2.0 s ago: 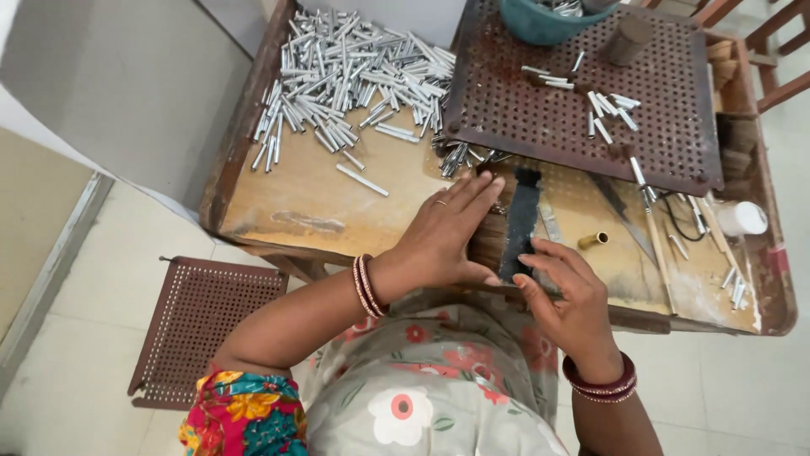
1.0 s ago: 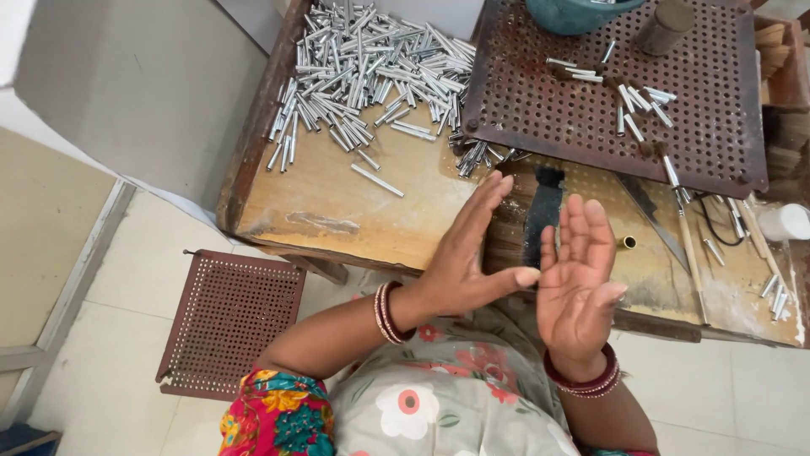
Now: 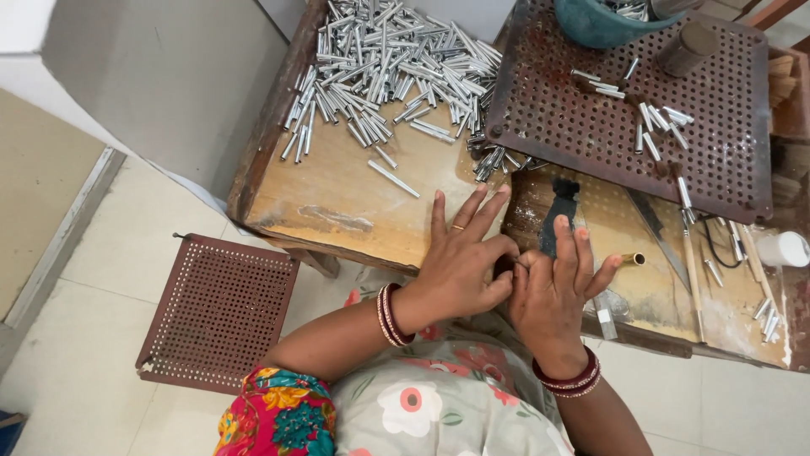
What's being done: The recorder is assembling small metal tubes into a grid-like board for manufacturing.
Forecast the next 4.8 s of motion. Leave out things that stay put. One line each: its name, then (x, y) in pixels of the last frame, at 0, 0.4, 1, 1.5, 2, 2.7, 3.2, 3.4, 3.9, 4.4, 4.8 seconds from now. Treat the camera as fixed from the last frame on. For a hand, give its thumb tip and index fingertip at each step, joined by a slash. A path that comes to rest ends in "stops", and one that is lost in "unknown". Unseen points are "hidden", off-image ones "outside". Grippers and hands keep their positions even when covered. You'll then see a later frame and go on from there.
short brass tube: (632, 260) (632, 260) (632, 260) (632, 260) (641, 257) (653, 254) (645, 242) (647, 245) (659, 250) (645, 249) (622, 250)
tuft of brown bristles: (513, 263) (552, 266) (560, 296) (644, 259) (643, 258) (641, 245) (635, 234) (638, 236) (645, 243) (635, 243) (631, 250)
left hand: (508, 276)/(507, 256) (505, 267)/(502, 251) (560, 296)/(552, 299) (628, 293)/(658, 234) (622, 263)/(671, 223) (526, 212)/(508, 221) (501, 202)/(485, 203) (502, 206)/(488, 204) (501, 214)/(496, 202) (497, 220)/(490, 210) (511, 230)/(507, 220)
right hand: (518, 261)/(527, 263) (557, 271)/(564, 267) (553, 306)/(561, 291) (657, 258)/(654, 255) (638, 267)/(640, 256) (616, 251)/(636, 247) (607, 241)/(630, 239) (607, 242)/(630, 238) (615, 243)/(635, 245) (601, 248)/(623, 253) (632, 246)/(636, 244)

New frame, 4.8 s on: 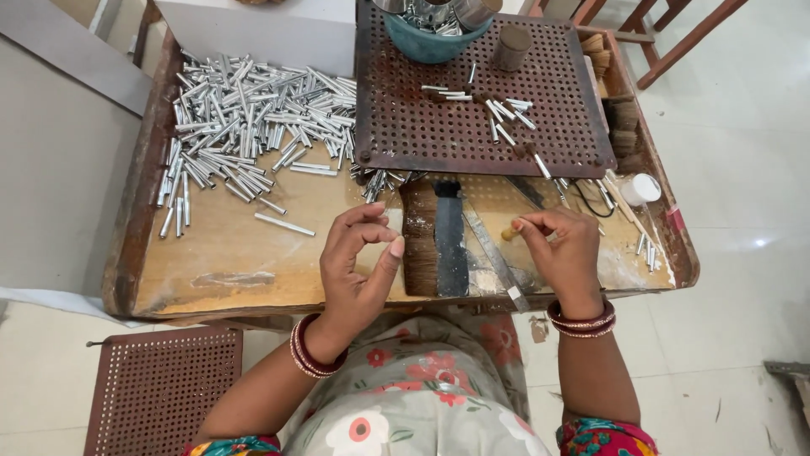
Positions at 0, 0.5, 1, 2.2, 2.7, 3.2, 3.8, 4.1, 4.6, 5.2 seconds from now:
thin wooden stick: (564, 203) (564, 203) (564, 203) (564, 203) (564, 203) (564, 203) (564, 203) (564, 203) (564, 203) (556, 187)
silver metal tube: (311, 165) (311, 165) (311, 165) (447, 281) (451, 294) (447, 301) (431, 299) (441, 307) (492, 275) (399, 246)
tuft of brown bristles: (518, 224) (502, 267) (483, 277) (478, 273) (476, 291) (469, 297) (467, 292) (472, 298) hidden hidden
left hand: (398, 242)/(391, 235) (484, 268)/(483, 254) (478, 277)/(474, 283) (441, 281)/(451, 267) (450, 298)/(455, 285) (442, 301)/(453, 291) (449, 299)/(449, 286) (455, 306)/(455, 291) (386, 234)/(389, 220) (413, 248)/(415, 245)
right hand: (517, 221)/(520, 218) (535, 265)/(528, 260) (485, 283)/(491, 269) (497, 277)/(490, 270) (483, 288)/(482, 284) (460, 305)/(471, 288) (469, 356)/(475, 265) (474, 373)/(478, 271) (515, 271)/(513, 263) (536, 208)/(547, 198)

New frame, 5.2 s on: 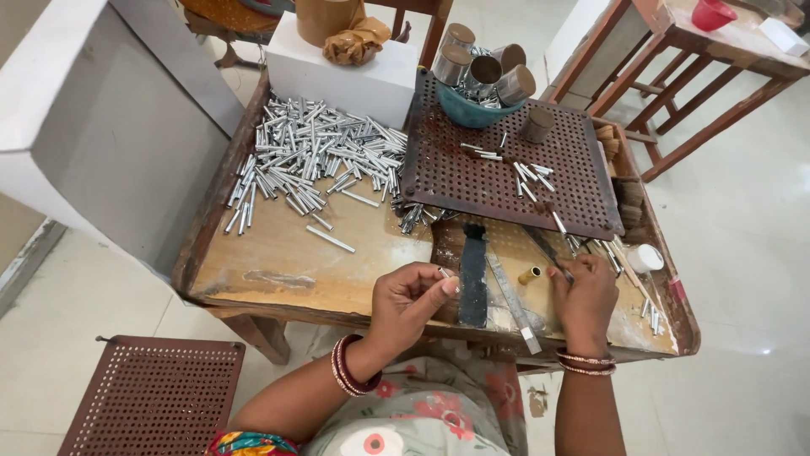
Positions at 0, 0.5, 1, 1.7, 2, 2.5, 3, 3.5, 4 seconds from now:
thin wooden stick: (573, 252) (563, 260) (556, 267) (502, 340) (496, 336) (544, 279) (586, 291) stops
silver metal tube: (447, 275) (444, 275) (440, 280) (450, 288) (459, 299) (469, 310) (482, 335) (474, 342) (486, 340)
tuft of brown bristles: hidden hidden hidden hidden hidden (460, 300) (474, 320) (465, 326) (490, 322)
left hand: (448, 284)/(449, 282) (444, 282)/(447, 278) (442, 288)/(441, 283) (447, 292)/(451, 287) (454, 300)/(458, 295) (464, 309)/(474, 307) (470, 317)/(479, 316) (463, 311)/(463, 320) (483, 343)/(486, 341)
right hand: (552, 270)/(562, 263) (553, 273)/(559, 272) (559, 277)/(568, 275) (493, 334)/(499, 325) (486, 329)/(493, 319) (531, 294)/(536, 284) (481, 339)/(492, 332) (475, 348)/(486, 347) (477, 359)/(489, 360)

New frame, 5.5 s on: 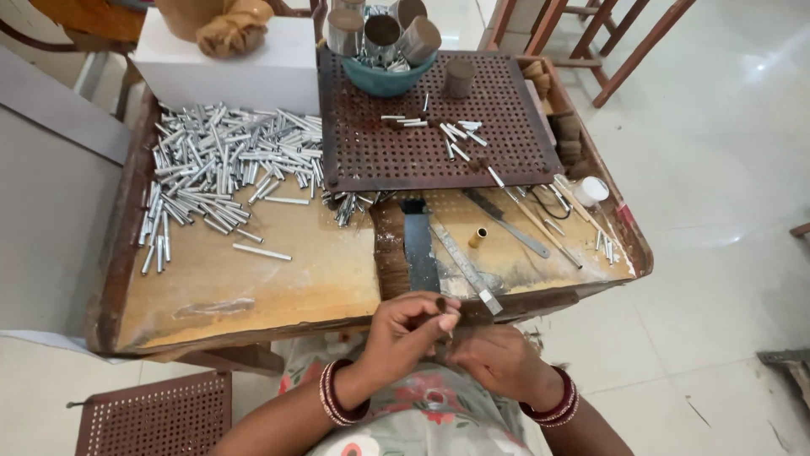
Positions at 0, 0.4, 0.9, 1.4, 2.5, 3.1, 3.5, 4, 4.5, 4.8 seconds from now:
silver metal tube: (447, 327) (482, 172) hidden hidden hidden hidden hidden hidden hidden hidden
tuft of brown bristles: (442, 305) (470, 168) hidden hidden hidden hidden hidden hidden hidden hidden
tuft of brown bristles: hidden hidden hidden (403, 311) (433, 315) (496, 240) (497, 238) (490, 232) stops
left hand: (452, 324)/(445, 337) (394, 263)/(384, 233) (407, 317)/(389, 240) (359, 301)/(332, 265) (426, 314)/(416, 320) (464, 310)/(445, 265) (486, 243)/(491, 210) (473, 234)/(489, 181) (392, 262)/(385, 253) (379, 249)/(372, 245)
right hand: (454, 356)/(458, 356) (480, 180)/(488, 177) (432, 312)/(434, 288) (400, 311)/(403, 303) (443, 309)/(453, 312) (505, 237)/(505, 236) (500, 231)/(499, 233) (475, 280)/(497, 219) (477, 241)/(490, 232) (479, 238)/(480, 223)

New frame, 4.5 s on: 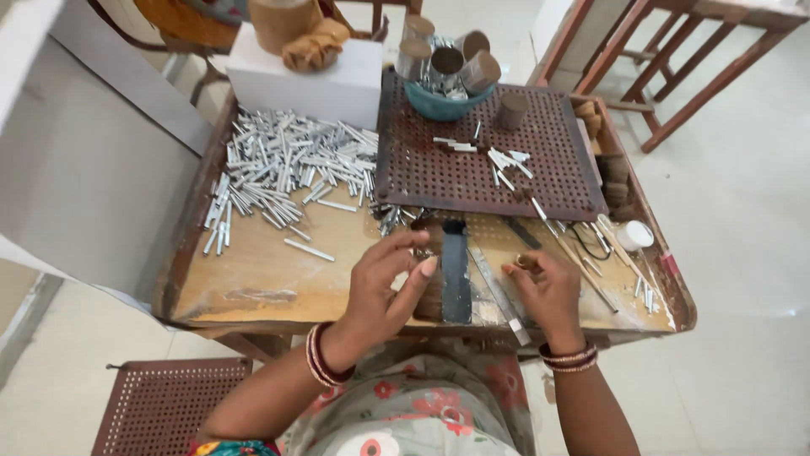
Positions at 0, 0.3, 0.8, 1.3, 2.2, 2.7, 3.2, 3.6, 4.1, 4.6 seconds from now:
short brass tube: (520, 261) (516, 259) (529, 262) (523, 264) (500, 267) stops
silver metal tube: hidden hidden hidden hidden hidden hidden hidden hidden (404, 225) (474, 325)
tuft of brown bristles: (520, 258) (515, 256) (529, 259) (527, 263) (527, 263) (502, 307) (491, 318) (529, 307) (502, 309) (489, 328)
left hand: (431, 267)/(425, 258) (419, 256)/(412, 252) (415, 260)/(410, 261) (414, 273)/(407, 266) (418, 280)/(411, 272) (490, 304)/(489, 308) (483, 307)/(477, 316) (316, 188)/(321, 186) (396, 225)/(398, 226) (460, 330)/(464, 315)
right hand: (506, 266)/(519, 260) (508, 263)/(510, 250) (509, 264)/(522, 260) (505, 269)/(523, 269) (540, 255)/(542, 257) (519, 309)/(516, 307) (499, 309)/(504, 312) (540, 303)/(542, 302) (511, 304)/(511, 300) (500, 322)/(495, 321)

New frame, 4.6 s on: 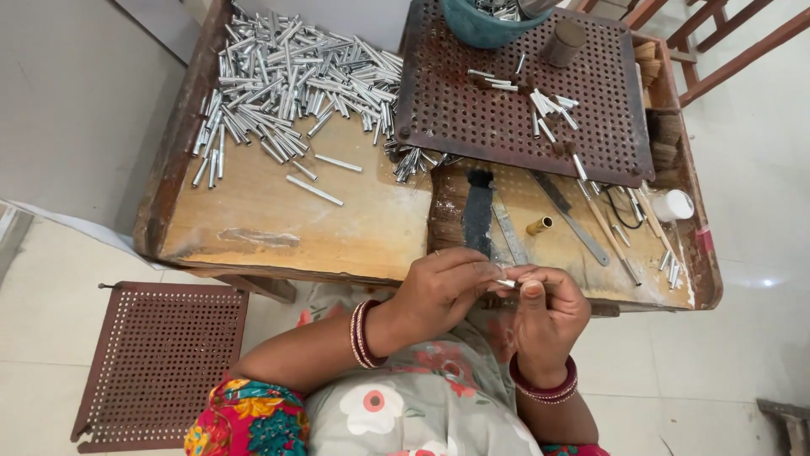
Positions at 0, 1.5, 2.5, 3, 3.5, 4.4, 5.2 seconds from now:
thin wooden stick: (609, 233) (609, 233) (597, 256) (514, 283) (572, 228) (581, 237) (581, 237)
silver metal tube: (505, 282) (500, 289) (456, 229) (471, 242) (485, 262) (496, 300) (560, 326)
tuft of brown bristles: (519, 285) (517, 291) hidden hidden (476, 252) (485, 284) (554, 310)
left hand: (488, 285)/(496, 271) (492, 291)/(501, 281) (453, 235)/(458, 230) (464, 243)/(465, 241) (489, 270)/(483, 269) (483, 269)/(484, 279) (507, 344)/(509, 314)
right hand: (532, 281)/(524, 278) (512, 353)/(528, 270) (593, 266)/(601, 260) (521, 289)/(530, 282) (557, 258)/(566, 246) (500, 313)/(504, 302) (552, 315)/(563, 310)

